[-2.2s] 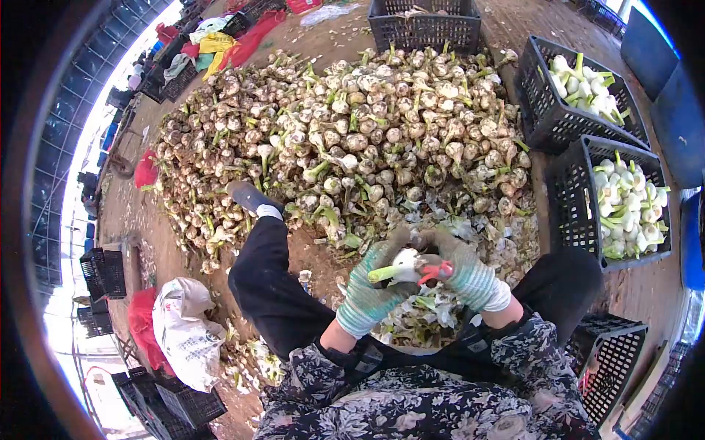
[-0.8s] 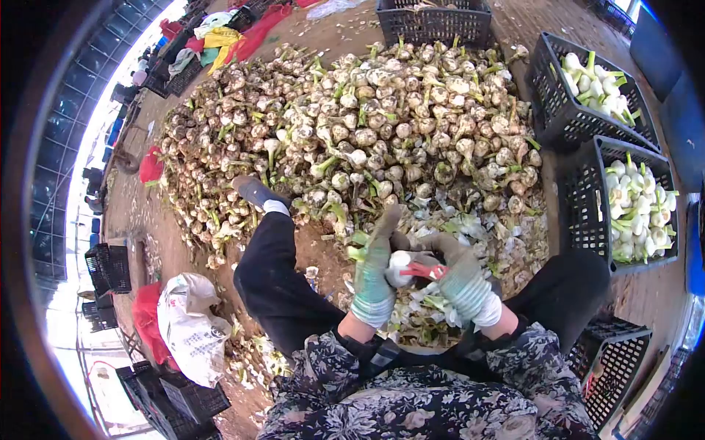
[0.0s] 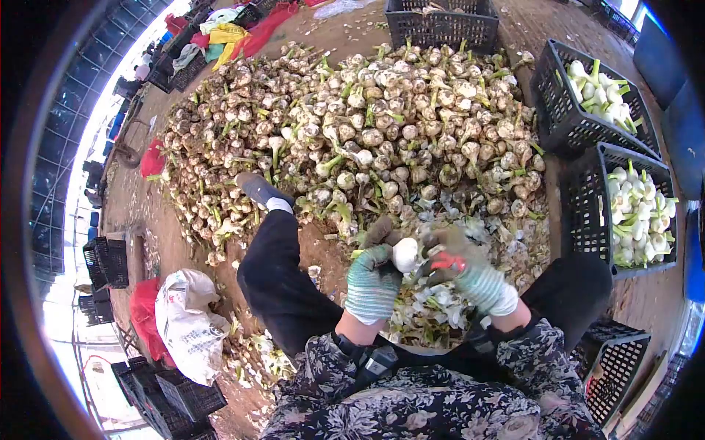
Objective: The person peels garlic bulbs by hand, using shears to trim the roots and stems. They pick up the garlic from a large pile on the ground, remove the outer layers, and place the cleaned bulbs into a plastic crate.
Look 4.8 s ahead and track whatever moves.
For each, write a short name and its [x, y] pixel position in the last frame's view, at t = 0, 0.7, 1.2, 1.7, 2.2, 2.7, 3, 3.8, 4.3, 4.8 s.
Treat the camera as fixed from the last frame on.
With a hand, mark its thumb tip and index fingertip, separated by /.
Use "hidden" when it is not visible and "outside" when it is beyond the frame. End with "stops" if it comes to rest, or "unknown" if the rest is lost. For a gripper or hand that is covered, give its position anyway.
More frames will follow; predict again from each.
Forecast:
red-handled shears: [445, 262] [456, 222] [467, 268] [485, 162] [400, 188] [448, 258] [466, 250] [459, 255] [465, 251] [470, 249]
garlic bulb with green stem: [407, 255] [433, 256] [463, 262] hidden hidden hidden hidden hidden hidden hidden
garlic bulb with green stem: hidden hidden hidden hidden [396, 216] [408, 272] [423, 268] [429, 262] [424, 252] [428, 250]
left hand: [385, 253]/[384, 224] [415, 246]/[416, 225] [400, 236]/[408, 231] [385, 245]/[390, 242] [375, 232]/[395, 237] [403, 289]/[387, 251] [425, 288]/[405, 246] [428, 263]/[423, 237] [413, 253]/[413, 228] [429, 253]/[428, 233]
right hand: [432, 261]/[433, 235] [457, 214]/[437, 215] [454, 267]/[458, 243] [478, 162]/[485, 150] [389, 185]/[382, 185] [408, 254]/[402, 239] [434, 250]/[425, 235] [457, 246]/[447, 233] [466, 241]/[451, 231] [471, 239]/[455, 236]

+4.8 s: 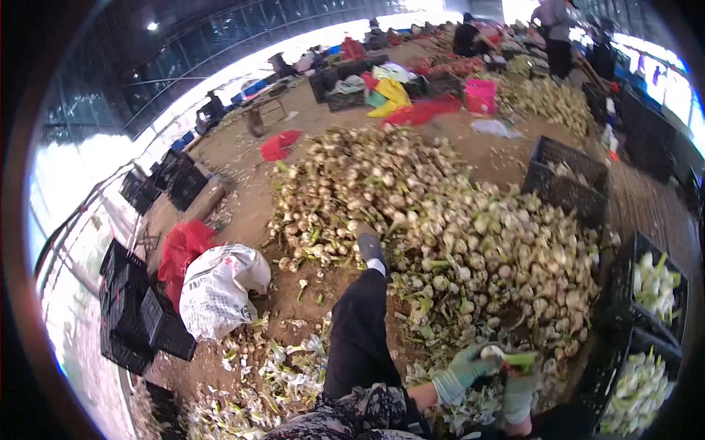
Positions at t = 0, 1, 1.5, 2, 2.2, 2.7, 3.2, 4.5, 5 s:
red-handled shears: [513, 368] [518, 357] [510, 364] [507, 374] [481, 384] [484, 378] [496, 372] [501, 370] [486, 372]
garlic bulb with green stem: [491, 356] [479, 365] [481, 365] [485, 363] [478, 367] [477, 363] [483, 369] [483, 359] [483, 358]
left hand: [493, 357]/[495, 346] [482, 377]/[486, 352] [482, 377]/[484, 354] [487, 373]/[488, 350] [484, 372]/[485, 351] [478, 370]/[478, 350] [481, 368]/[489, 360] [488, 332]/[493, 329] [494, 340]/[491, 329]
right hand: [519, 361]/[507, 357] [525, 346]/[523, 342] [512, 360]/[502, 354] [504, 369]/[505, 363] [490, 379]/[497, 369] [490, 374]/[496, 362] [493, 371]/[493, 365] [493, 363]/[487, 360] [487, 365]/[490, 362]

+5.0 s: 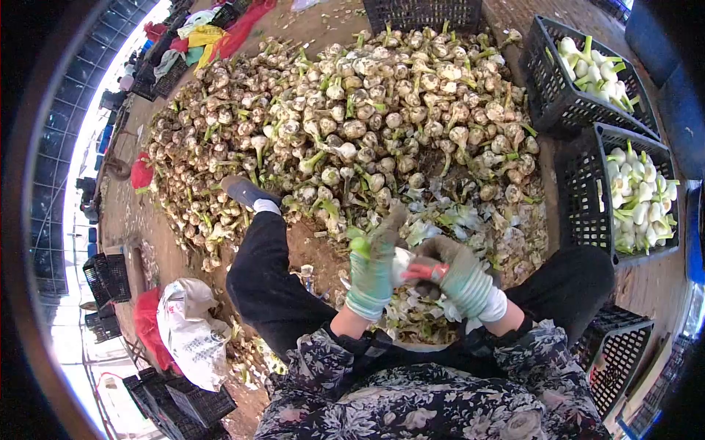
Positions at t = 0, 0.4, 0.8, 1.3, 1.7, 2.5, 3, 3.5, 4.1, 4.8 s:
red-handled shears: [424, 271] [421, 272] [450, 242] [445, 243] [437, 246] [646, 192] [632, 82] [386, 158] [387, 198] [484, 344]
garlic bulb with green stem: [400, 265] [402, 251] [397, 257] [405, 258] [384, 252] [560, 130] [611, 87] hidden hidden hidden
garlic bulb with yellowish stem: hidden hidden hidden hidden hidden hidden hidden hidden [345, 208] [441, 364]
left hand: [391, 239]/[393, 213] [398, 249]/[392, 207] [373, 221]/[382, 205] [392, 237]/[389, 199] [363, 218]/[381, 203] [317, 205]/[338, 197] [305, 197]/[323, 191] [331, 201]/[347, 201] [323, 209]/[378, 211] [452, 369]/[419, 354]
right hand: [417, 262]/[423, 252] [421, 260]/[421, 236] [441, 241]/[434, 228] [429, 239]/[422, 223] [457, 253]/[452, 246] [648, 183]/[638, 167] [624, 74]/[608, 73] [381, 147]/[390, 137] [380, 191]/[357, 139] [458, 356]/[457, 321]

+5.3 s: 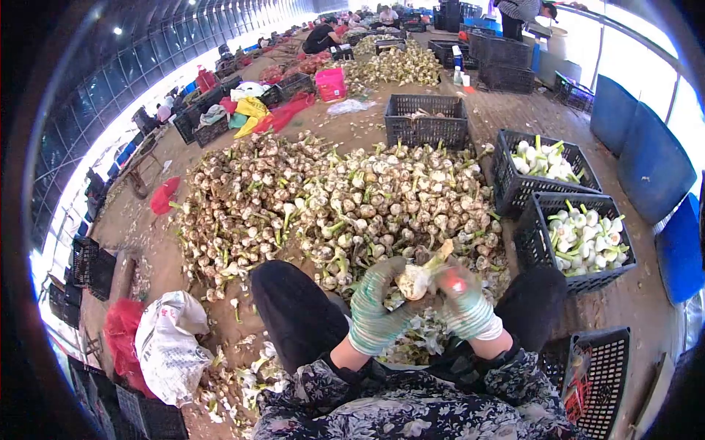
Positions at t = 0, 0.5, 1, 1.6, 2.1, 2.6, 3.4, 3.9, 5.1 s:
red-handled shears: [453, 283] [425, 255] [406, 218] [417, 231] [433, 230] [418, 222] [412, 224] [407, 235] [450, 219]
garlic bulb with yellowish stem: [414, 282] [402, 250] [388, 215] [387, 214] [398, 220] [395, 224] [380, 220] [382, 217] [441, 214]
left hand: [426, 300]/[399, 264] [387, 246]/[404, 247] [381, 208]/[386, 206] [392, 217]/[392, 210] [392, 219]/[400, 214] [395, 229]/[395, 211] [368, 199]/[383, 200] [380, 205]/[375, 190] [385, 193]/[388, 196]
right hand: [432, 278]/[426, 262] [419, 252]/[420, 240] [404, 213]/[401, 204] [412, 228]/[409, 218] [422, 231]/[416, 229] [409, 223]/[413, 218] [404, 222]/[407, 217] [404, 223]/[411, 212] [445, 211]/[442, 208]

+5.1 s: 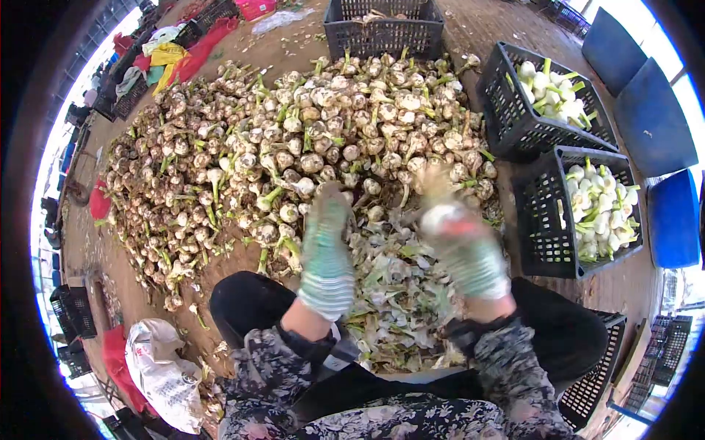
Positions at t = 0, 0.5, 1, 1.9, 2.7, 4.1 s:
red-handled shears: [457, 228] [367, 223] [398, 224] [349, 210] [341, 206] [362, 256]
garlic bulb with short green stem: hidden hidden hidden [324, 199] [299, 204] [308, 256]
left hand: [330, 198]/[336, 187] [315, 208]/[324, 200] [294, 230]/[303, 220] [300, 188]/[324, 184] [304, 215]/[289, 190] [285, 238]/[327, 224]
right hand: [450, 219]/[438, 197] [371, 218]/[379, 199] [401, 229]/[402, 219] [340, 199]/[344, 189] [327, 200]/[337, 192] [347, 230]/[332, 234]

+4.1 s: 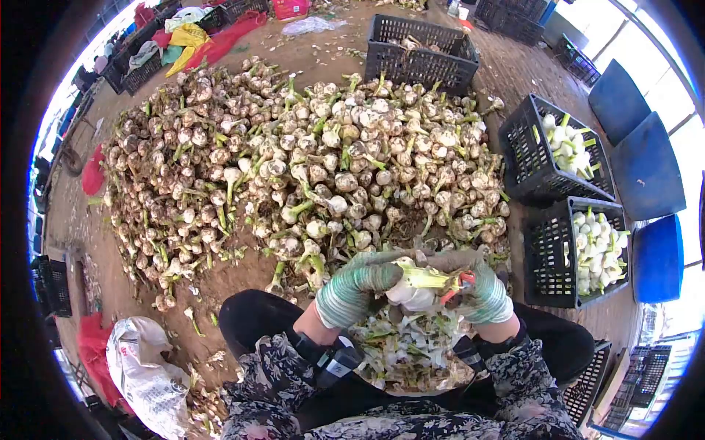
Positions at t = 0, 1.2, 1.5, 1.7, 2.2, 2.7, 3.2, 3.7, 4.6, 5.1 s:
red-handled shears: [456, 286] [454, 285] [440, 283] [435, 273] [441, 287] [428, 298] [425, 294] [427, 295] [444, 224] [462, 247]
garlic bulb with short green stem: [408, 285] [411, 275] [412, 272] [412, 282] [413, 278] [411, 273] [402, 260] [384, 256] hidden hidden
garlic bulb with dirty green stem: hidden hidden hidden hidden hidden hidden hidden hidden [432, 198] [405, 242]
left hand: [395, 268]/[419, 256] [420, 297]/[410, 239] [419, 291]/[404, 234] [418, 299]/[408, 241] [423, 297]/[407, 234] [411, 296]/[400, 226] [416, 270]/[401, 224] [364, 229]/[382, 212] [396, 232]/[390, 226] [418, 256]/[396, 217]
right hand: [447, 264]/[423, 265] [435, 288]/[431, 255] [433, 277]/[428, 258] [433, 269]/[428, 257] [426, 276]/[426, 271] [426, 285]/[432, 271] [411, 284]/[422, 268] [421, 294]/[428, 254] [441, 220]/[444, 214] [459, 239]/[441, 224]

